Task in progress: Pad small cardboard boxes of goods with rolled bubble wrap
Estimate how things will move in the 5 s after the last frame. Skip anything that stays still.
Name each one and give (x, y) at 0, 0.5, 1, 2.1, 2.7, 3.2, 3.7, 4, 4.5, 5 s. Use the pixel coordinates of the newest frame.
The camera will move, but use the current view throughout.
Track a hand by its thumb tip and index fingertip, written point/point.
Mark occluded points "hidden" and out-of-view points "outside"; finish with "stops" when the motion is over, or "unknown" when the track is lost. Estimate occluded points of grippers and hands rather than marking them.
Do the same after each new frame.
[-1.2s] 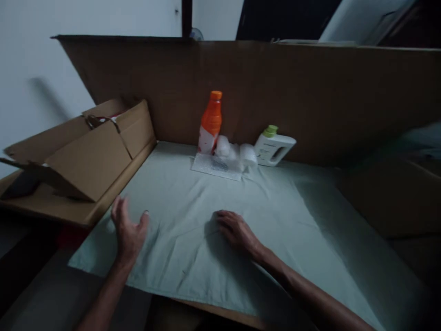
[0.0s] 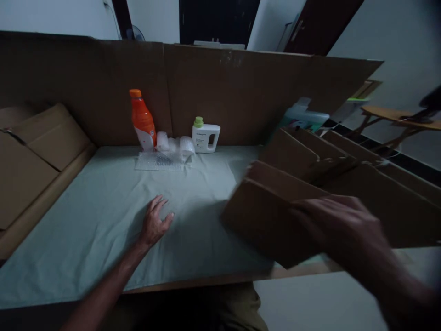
small cardboard box with clear snack bag: (276, 216) (215, 211) (221, 175) (220, 165) stops
long bubble wrap strip: (160, 162) (160, 162) (160, 162) hidden (155, 190) (169, 241) (173, 238) (168, 233) (170, 223) (171, 228)
left hand: (170, 211)/(168, 200) (159, 248)/(164, 218) (187, 199)/(187, 188) (170, 198)/(169, 184) (137, 179)/(155, 180) unknown
right hand: (294, 210)/(285, 210) (256, 238)/(253, 223) (234, 197)/(235, 192) unknown

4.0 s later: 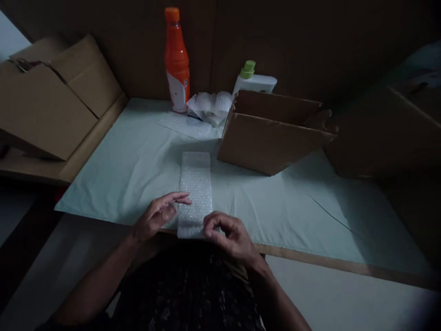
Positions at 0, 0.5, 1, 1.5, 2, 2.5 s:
long bubble wrap strip: (195, 195) (190, 188) (188, 193) (190, 200) (190, 208) (187, 213)
left hand: (180, 205)/(188, 193) (184, 210)/(185, 190) (183, 212)/(187, 200) (181, 214)/(186, 202) (182, 211)/(184, 196) (185, 213)/(186, 202)
right hand: (205, 228)/(206, 234) (199, 225)/(194, 217) (203, 219)/(200, 209) (204, 223)/(201, 211) (205, 219)/(201, 207) (201, 214)/(199, 206)

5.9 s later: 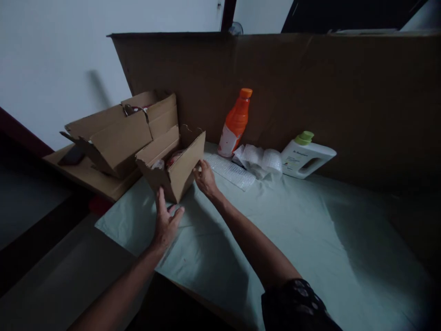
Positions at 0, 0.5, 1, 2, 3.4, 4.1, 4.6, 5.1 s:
small cardboard box with clear snack bag: (174, 164) (178, 135) (182, 135) stops
small cardboard box with red packets: hidden hidden hidden outside (279, 233) (279, 229) (270, 230) (275, 233)
bubble wrap strip with curled end: hidden hidden hidden hidden hidden (362, 241) (394, 294) outside
short bubble wrap piece: hidden hidden hidden hidden hidden hidden (398, 307) (409, 313)
right hand: (193, 169)/(195, 160) (187, 178)/(185, 167) (187, 174)/(185, 169) outside (320, 221)/(308, 216) (368, 260)/(359, 256) outside outside

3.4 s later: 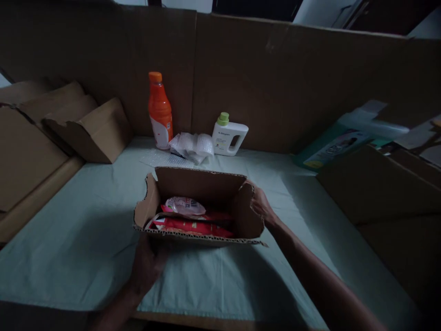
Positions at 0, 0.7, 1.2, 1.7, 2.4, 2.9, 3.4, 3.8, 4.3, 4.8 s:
small cardboard box with red packets: (196, 210) (194, 206) (188, 212) (188, 214) (196, 188) stops
bubble wrap strip with curled end: hidden (264, 193) (282, 225) (303, 247) (309, 247) (328, 268) (328, 268) (328, 268) (307, 241) (301, 228)
short bubble wrap piece: hidden hidden (286, 232) (291, 234) (287, 230) (211, 255) (212, 264) (268, 281) (257, 249) (255, 248)
left hand: (166, 239)/(159, 221) (167, 237)/(163, 220) (167, 239)/(158, 219) (167, 240)/(156, 215) (162, 225)/(152, 203) (208, 294)/(199, 262) (211, 279)/(204, 278) (253, 272)/(254, 284) (244, 285)/(252, 271) (243, 294)/(249, 283)
right hand: (236, 187)/(231, 185) (268, 206)/(267, 204) (324, 250)/(319, 239) (307, 263)/(312, 249) (292, 233)/(301, 223) outside/(198, 320) (248, 317)/(229, 304) outside/(260, 326) (306, 245)/(314, 243) (295, 221)/(296, 214)

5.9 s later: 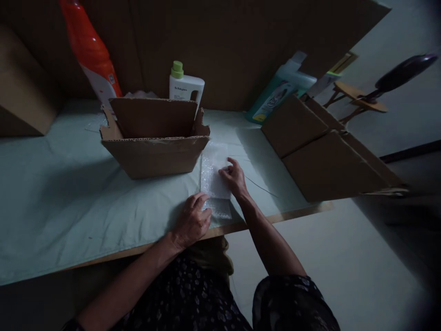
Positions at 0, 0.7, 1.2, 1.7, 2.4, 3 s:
bubble wrap strip with curled end: (216, 173) (220, 170) (223, 171) (224, 189) (221, 190) (220, 196)
short bubble wrap piece: (218, 202) (216, 186) (218, 183) (218, 198) (216, 197) (214, 200)
left hand: (209, 213)/(211, 214) (213, 194)/(213, 197) (207, 189)/(209, 174) (204, 211)/(212, 208) (210, 209)/(213, 200) (208, 206)/(209, 195)
right hand: (220, 171)/(225, 159) (225, 203)/(225, 186) (226, 202)/(223, 193) (227, 212)/(219, 212) (225, 213)/(221, 205) (222, 210)/(218, 202)

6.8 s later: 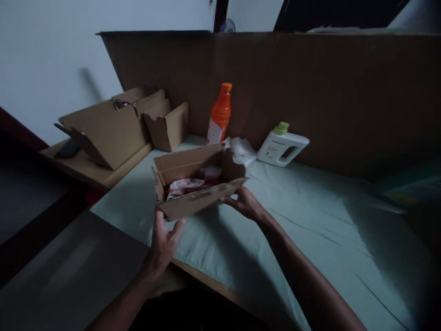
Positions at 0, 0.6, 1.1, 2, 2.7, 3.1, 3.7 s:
small cardboard box with red packets: (196, 181) (136, 152) (138, 152) (172, 158) stops
flat bubble wrap sheet: hidden (214, 161) (214, 161) (221, 166) (253, 170) (249, 172) (249, 172)
left hand: (182, 217)/(174, 204) (146, 185)/(124, 171) (146, 191)/(129, 179) (222, 183)/(223, 176) (261, 192)/(260, 180) (249, 216)/(248, 204) (250, 217)/(248, 204)
right hand: (220, 198)/(219, 195) (160, 171)/(165, 161) (156, 178)/(155, 168) (262, 212)/(263, 202) (262, 212)/(262, 202) (258, 214)/(258, 205) unknown

